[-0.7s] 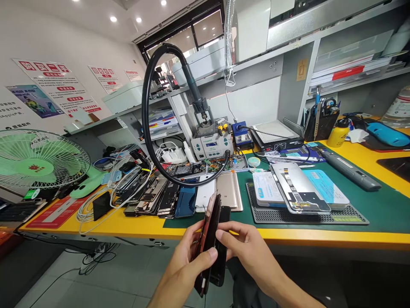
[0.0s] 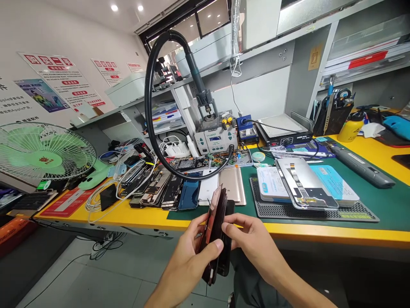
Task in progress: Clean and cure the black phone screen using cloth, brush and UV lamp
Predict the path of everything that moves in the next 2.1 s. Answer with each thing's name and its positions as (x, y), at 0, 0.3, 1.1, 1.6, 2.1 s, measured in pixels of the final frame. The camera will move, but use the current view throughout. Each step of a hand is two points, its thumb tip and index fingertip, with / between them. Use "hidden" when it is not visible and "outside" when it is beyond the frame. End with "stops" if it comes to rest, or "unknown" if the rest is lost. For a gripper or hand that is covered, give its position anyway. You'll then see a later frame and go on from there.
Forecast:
black phone screen: (210, 231) (210, 230) (197, 222) (191, 223) (188, 223)
stack of phone screen assemblies: (224, 237) (223, 237) (218, 233) (214, 235) (212, 236)
left hand: (218, 236)/(210, 214) (219, 240)/(209, 215) (207, 227)/(195, 207) (192, 225)/(191, 211) (191, 226)/(191, 212)
right hand: (220, 222)/(218, 227) (221, 224)/(217, 226) (229, 229)/(233, 233) (225, 224)/(235, 233) (225, 225)/(233, 232)

